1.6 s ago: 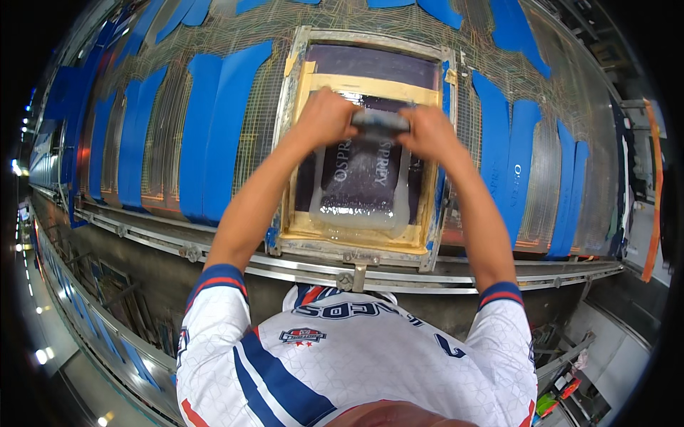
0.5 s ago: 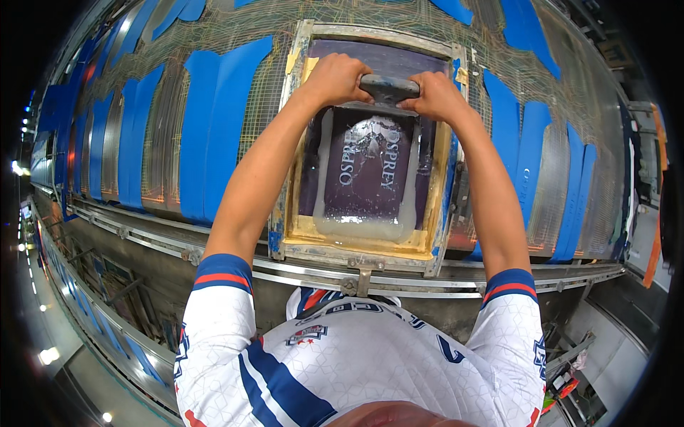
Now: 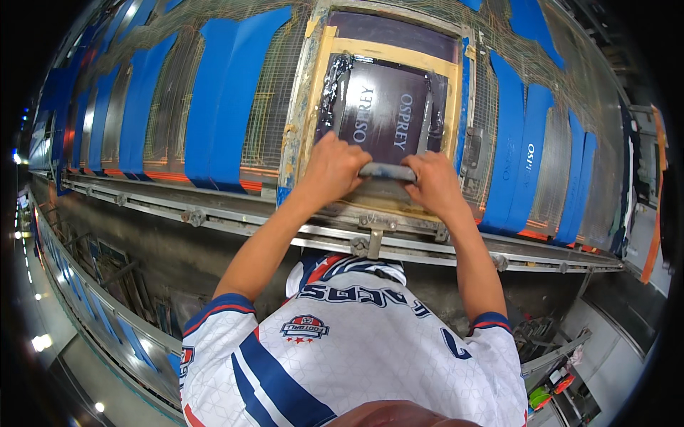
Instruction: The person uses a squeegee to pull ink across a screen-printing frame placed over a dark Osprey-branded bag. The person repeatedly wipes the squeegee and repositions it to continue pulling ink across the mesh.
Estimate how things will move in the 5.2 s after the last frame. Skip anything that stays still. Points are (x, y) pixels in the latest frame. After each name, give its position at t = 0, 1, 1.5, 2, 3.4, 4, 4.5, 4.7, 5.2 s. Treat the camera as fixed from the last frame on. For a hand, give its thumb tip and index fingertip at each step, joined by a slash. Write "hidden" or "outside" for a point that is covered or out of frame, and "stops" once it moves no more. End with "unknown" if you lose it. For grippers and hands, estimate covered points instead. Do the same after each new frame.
gray squeegee: (385, 172) (214, 153) (220, 157) (234, 53) (238, 71) (217, 159) (223, 140) (222, 64) (219, 170)
Osprey screen-printing frame: (383, 114) (216, 101) (229, 101) (227, 101) (227, 101) (227, 101) (248, 98) (239, 96) (228, 102)
left hand: (364, 178)/(363, 165) (203, 165)/(198, 152) (206, 166)/(201, 153) (222, 67)/(221, 49) (224, 85)/(223, 71) (204, 165)/(202, 155) (209, 150)/(205, 139) (209, 78)/(205, 68) (201, 183)/(205, 165)
right hand: (401, 181)/(406, 166) (320, 79)/(327, 82) (324, 92)/(334, 96) (238, 60)/(257, 50) (247, 80)/(258, 70) (222, 162)/(235, 151) (326, 86)/(337, 93) (318, 84)/(329, 92) (325, 79)/(330, 89)

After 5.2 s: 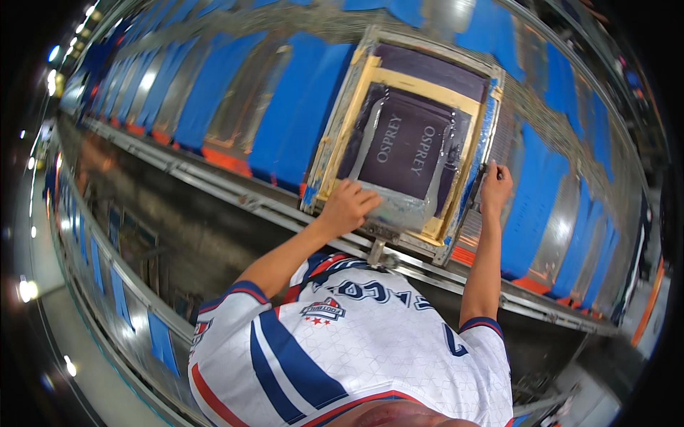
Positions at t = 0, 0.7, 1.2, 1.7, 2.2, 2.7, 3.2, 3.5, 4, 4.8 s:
gray squeegee: (391, 209) (403, 191) (390, 186) (349, 140) (376, 111) (411, 133) (422, 110) (423, 112) (414, 151) (408, 169)
left hand: (360, 213)/(378, 200) (385, 176)/(406, 180) (383, 171)/(393, 174) (348, 162)/(334, 159) (369, 134)/(354, 121) (392, 144)/(388, 131) (401, 113)/(404, 100) (404, 115)/(403, 104) (392, 148)/(393, 139) (385, 163)/(389, 153)
right hand: (490, 162)/(487, 169) (482, 162)/(481, 164) (471, 241)/(474, 236) (455, 248)/(453, 256) (452, 248)/(453, 254) (477, 237)/(475, 240) (433, 125)/(439, 117) (435, 128)/(441, 121) (427, 166)/(434, 155) (422, 178)/(429, 169)

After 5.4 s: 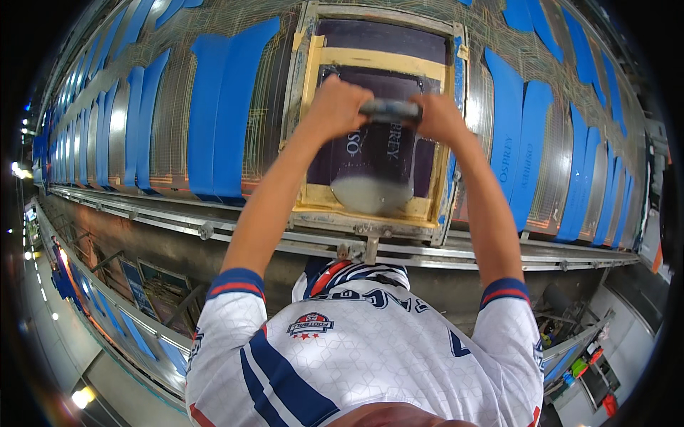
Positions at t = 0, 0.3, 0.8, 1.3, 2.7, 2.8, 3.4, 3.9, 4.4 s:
gray squeegee: (389, 110) (379, 180) (374, 175) (220, 171) (228, 167) (229, 130) (228, 174) (236, 59) (236, 169)
Osprey screen-printing frame: (376, 120) (372, 118) (372, 112) (223, 118) (230, 113) stops
left hand: (365, 122)/(361, 113) (348, 189)/(356, 172) (335, 183)/(343, 169) (203, 187)/(202, 177) (216, 171)/(211, 161) (216, 141)/(211, 130) (216, 176)/(210, 165) (223, 76)/(220, 64) (220, 184)/(218, 163)
right hand: (405, 126)/(411, 113) (424, 151)/(437, 133) (474, 107)/(474, 115) (312, 90)/(322, 94) (242, 164)/(241, 155) (241, 135)/(244, 124) (243, 174)/(241, 160) (250, 71)/(257, 58) (252, 172)/(252, 159)

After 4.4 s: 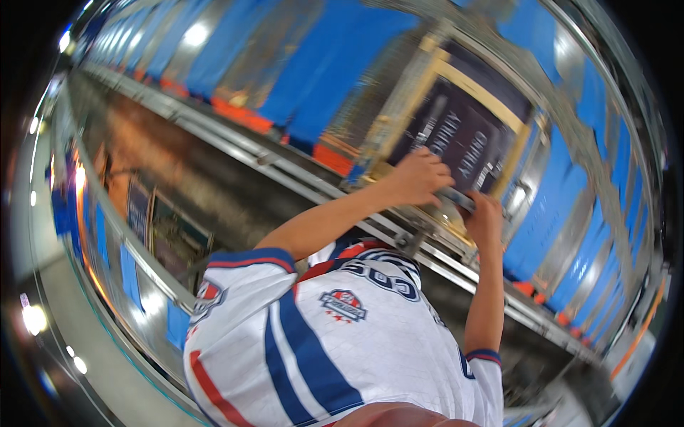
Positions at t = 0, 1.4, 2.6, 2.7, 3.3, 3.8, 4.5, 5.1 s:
gray squeegee: (453, 196) (445, 181) (445, 198) (443, 198) (420, 208) (475, 121) (442, 184) (460, 149)
left hand: (436, 202)/(445, 182) (279, 119)/(284, 115) (415, 191)/(427, 183) (415, 191)/(427, 182) (398, 201)/(408, 193) (456, 117)/(455, 105) (425, 176)/(430, 165) (442, 149)/(444, 137)
right hand: (459, 204)/(465, 194) (457, 201)/(468, 192) (533, 171)/(534, 176) (524, 174)/(525, 176) (519, 170)/(517, 175) (520, 155)/(522, 155) (452, 193)/(459, 186) (467, 165)/(473, 160)

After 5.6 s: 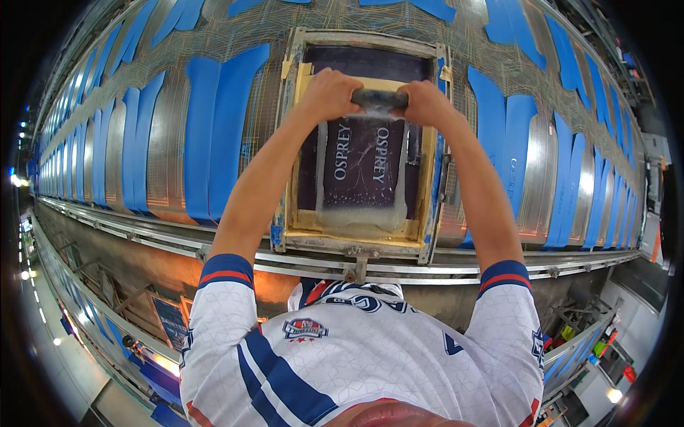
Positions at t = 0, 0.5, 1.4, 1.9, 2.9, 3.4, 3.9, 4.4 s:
gray squeegee: (379, 99) (374, 175) (305, 197) (221, 216) (221, 179) (225, 92) (218, 187) (226, 91)
Osprey screen-printing frame: (363, 144) (363, 144) (291, 136) (213, 146) stops
left hand: (358, 114)/(354, 97) (354, 181)/(354, 165) (280, 205)/(279, 193) (207, 223)/(201, 212) (212, 181)/(206, 172) (214, 109)/(212, 95) (210, 191)/(204, 182) (215, 106)/(214, 93)
right hand: (394, 116)/(398, 107) (389, 185)/(397, 173) (396, 125)/(402, 129) (303, 121)/(309, 129) (236, 177)/(237, 171) (238, 103)/(242, 94) (228, 189)/(231, 181) (237, 101)/(244, 91)

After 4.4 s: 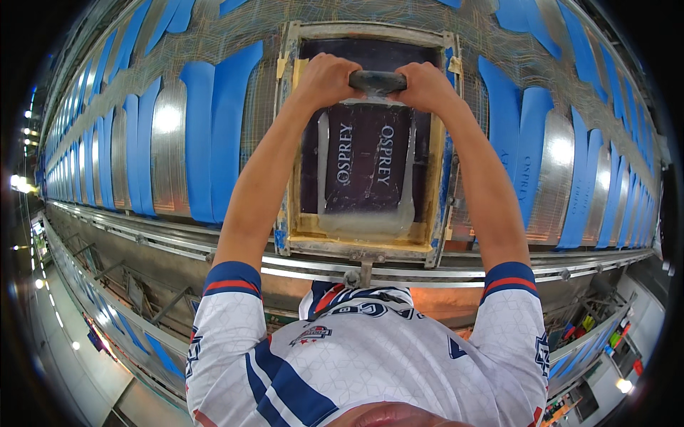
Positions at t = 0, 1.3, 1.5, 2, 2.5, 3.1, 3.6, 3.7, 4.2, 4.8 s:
gray squeegee: (377, 81) (379, 133) (376, 220) (376, 206) (383, 106) (374, 204) (381, 119) (374, 183) (382, 81) (371, 202)
left hand: (362, 96)/(357, 79) (349, 142)/(350, 132) (347, 221)/(357, 215) (353, 213)/(350, 201) (355, 118)/(350, 103) (355, 205)/(351, 194) (361, 136)/(357, 122) (356, 189)/(352, 178) (362, 96)/(357, 81) (354, 207)/(348, 197)
right hand: (393, 97)/(398, 85) (471, 136)/(474, 142) (472, 137)/(473, 143) (460, 133)/(461, 141) (418, 108)/(429, 106) (394, 207)/(395, 196) (397, 137)/(405, 127) (393, 191)/(398, 180) (398, 100)/(404, 89) (382, 210)/(389, 194)

